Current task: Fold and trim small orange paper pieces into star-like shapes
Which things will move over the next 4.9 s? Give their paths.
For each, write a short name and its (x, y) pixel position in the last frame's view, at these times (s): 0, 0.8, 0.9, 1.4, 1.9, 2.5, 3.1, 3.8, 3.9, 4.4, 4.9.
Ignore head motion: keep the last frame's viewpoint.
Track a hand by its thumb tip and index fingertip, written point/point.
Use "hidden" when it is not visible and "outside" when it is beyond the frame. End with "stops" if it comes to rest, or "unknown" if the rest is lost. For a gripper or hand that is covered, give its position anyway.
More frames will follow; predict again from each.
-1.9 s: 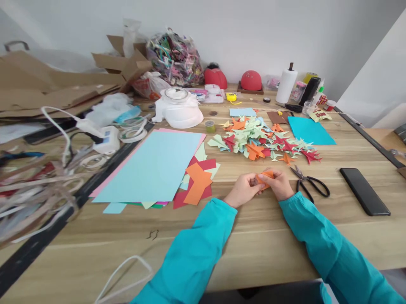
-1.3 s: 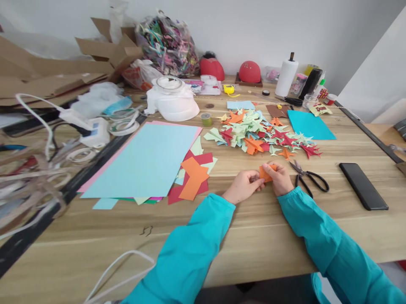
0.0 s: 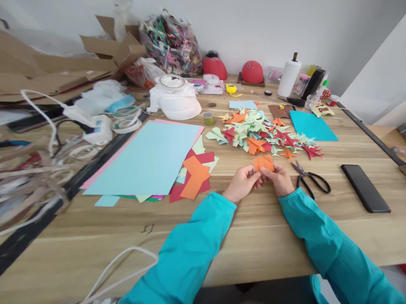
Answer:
small folded orange paper: (263, 164) (263, 166) (264, 164) (264, 166) (266, 165) (257, 158) (264, 163) (263, 166) stops
left hand: (264, 172)/(259, 178) (266, 175)/(260, 181) (265, 174)/(260, 180) (267, 174)/(262, 181) (268, 178)/(265, 179) (257, 167)/(259, 171) (257, 167)/(252, 153) (261, 177)/(263, 161) (260, 175)/(263, 163) (262, 176)/(264, 165) (264, 179)/(266, 167)
right hand: (261, 169)/(263, 173) (268, 161)/(266, 173) (263, 165)/(264, 173) (270, 161)/(266, 174) (271, 159)/(267, 173) (266, 162)/(268, 166) (267, 163)/(267, 164) (266, 163)/(264, 160) (267, 163)/(264, 160) (267, 162)/(265, 168) (267, 162)/(266, 168)

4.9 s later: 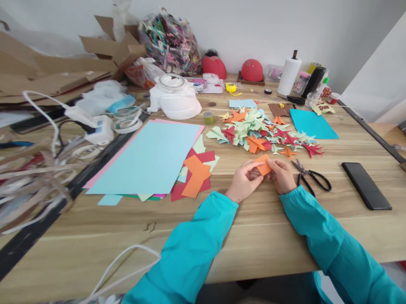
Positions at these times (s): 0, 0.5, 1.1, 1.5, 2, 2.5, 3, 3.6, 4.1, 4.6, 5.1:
small folded orange paper: (263, 165) (261, 166) (255, 168) (256, 170) (260, 169) (260, 172) stops
left hand: (265, 177)/(267, 165) (262, 175)/(266, 162) (253, 167)/(256, 160) (252, 169)/(258, 163) (257, 170)/(260, 163) (259, 166)/(258, 162) (255, 162)/(260, 161) (255, 163)/(259, 163) (258, 164)/(262, 165) (262, 167)/(261, 165) (261, 167)/(259, 166)
right hand: (268, 160)/(267, 166) (266, 161)/(265, 167) (266, 165)/(264, 158) (260, 172)/(261, 165) (264, 168)/(263, 164) (261, 169)/(262, 165) (263, 166)/(263, 166) (263, 167)/(262, 166) (262, 167)/(261, 164) (261, 169)/(260, 166) (260, 170)/(260, 167)

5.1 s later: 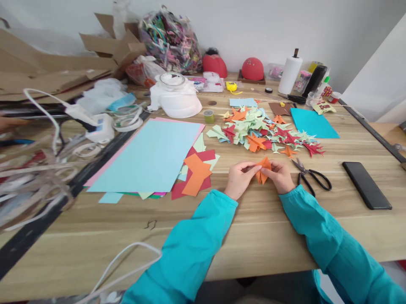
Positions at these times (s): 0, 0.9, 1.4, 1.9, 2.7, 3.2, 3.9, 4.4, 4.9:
left hand: (262, 166)/(260, 165) (262, 169)/(262, 166) (261, 170)/(264, 168) (263, 171)/(266, 171) (266, 174)/(266, 175) (267, 175)/(267, 177) (270, 179)/(270, 172) (264, 174)/(268, 173) (266, 175)/(269, 174)
right hand: (260, 169)/(260, 166) (262, 169)/(263, 166) (259, 171)/(260, 168) (258, 173)/(259, 171) stops

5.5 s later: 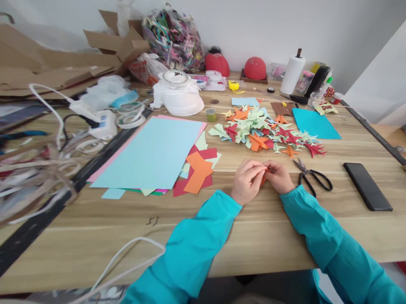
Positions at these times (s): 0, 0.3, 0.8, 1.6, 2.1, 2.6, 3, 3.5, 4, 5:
small folded orange paper: (264, 177) (264, 177) (264, 177) (262, 176) (263, 177) (263, 178) (264, 171) (264, 171) (259, 165) (260, 165)
left hand: (264, 172)/(270, 171) (264, 172)/(269, 171) (264, 173)/(268, 172) (266, 175)/(268, 177) (263, 170)/(267, 172) (266, 173)/(269, 173) (253, 164)/(259, 158) (258, 167)/(258, 168) (254, 162)/(253, 160) (259, 164)/(256, 165)
right hand: (260, 173)/(260, 170) (261, 173)/(259, 170) (261, 173)/(259, 170) (262, 175)/(259, 170) (258, 173)/(259, 171) (258, 174)/(260, 170) (260, 169)/(263, 165) (261, 170)/(264, 165) (268, 164)/(263, 159) (264, 164)/(264, 164)

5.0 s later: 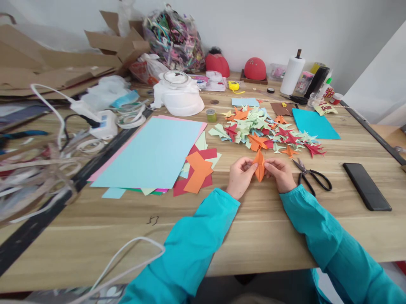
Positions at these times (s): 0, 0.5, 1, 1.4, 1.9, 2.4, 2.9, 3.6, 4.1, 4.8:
small folded orange paper: (259, 165) (259, 168) (261, 170) (259, 171) (258, 173) (258, 174) (262, 174) (263, 174) (262, 175) (260, 176)
left hand: (259, 164)/(255, 165) (262, 167)/(258, 166) (264, 167)/(260, 167) (264, 168)/(260, 163) (265, 167)/(260, 172) (260, 162)/(255, 171) (260, 164)/(260, 162) (258, 162)/(257, 162) (263, 166)/(260, 167) (261, 164)/(258, 169)
right hand: (264, 164)/(263, 163) (265, 165)/(263, 163) (263, 167)/(264, 165) (261, 169)/(262, 166) (259, 173)/(264, 168) (258, 173)/(263, 168) (261, 169)/(263, 171) (261, 171)/(260, 169) stops

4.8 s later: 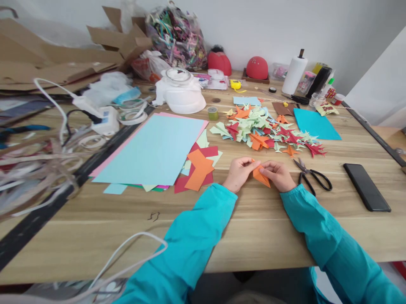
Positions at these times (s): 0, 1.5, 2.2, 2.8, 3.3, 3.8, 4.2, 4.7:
small folded orange paper: (261, 175) (261, 164) (258, 162) (256, 162) (257, 162) (256, 164) (255, 164) (258, 162)
left hand: (262, 162)/(259, 168) (262, 161)/(258, 152) (262, 164)/(257, 157) (265, 165)/(260, 160) (252, 152)/(260, 161) (262, 162)/(258, 161) (263, 165)/(261, 163) (265, 164)/(262, 161)
right hand: (259, 172)/(260, 170) (263, 164)/(264, 160) (256, 174)/(262, 175) (256, 173)/(260, 176) (258, 170)/(262, 174) (255, 179)/(256, 173) (257, 173)/(259, 175) (264, 163)/(265, 165)

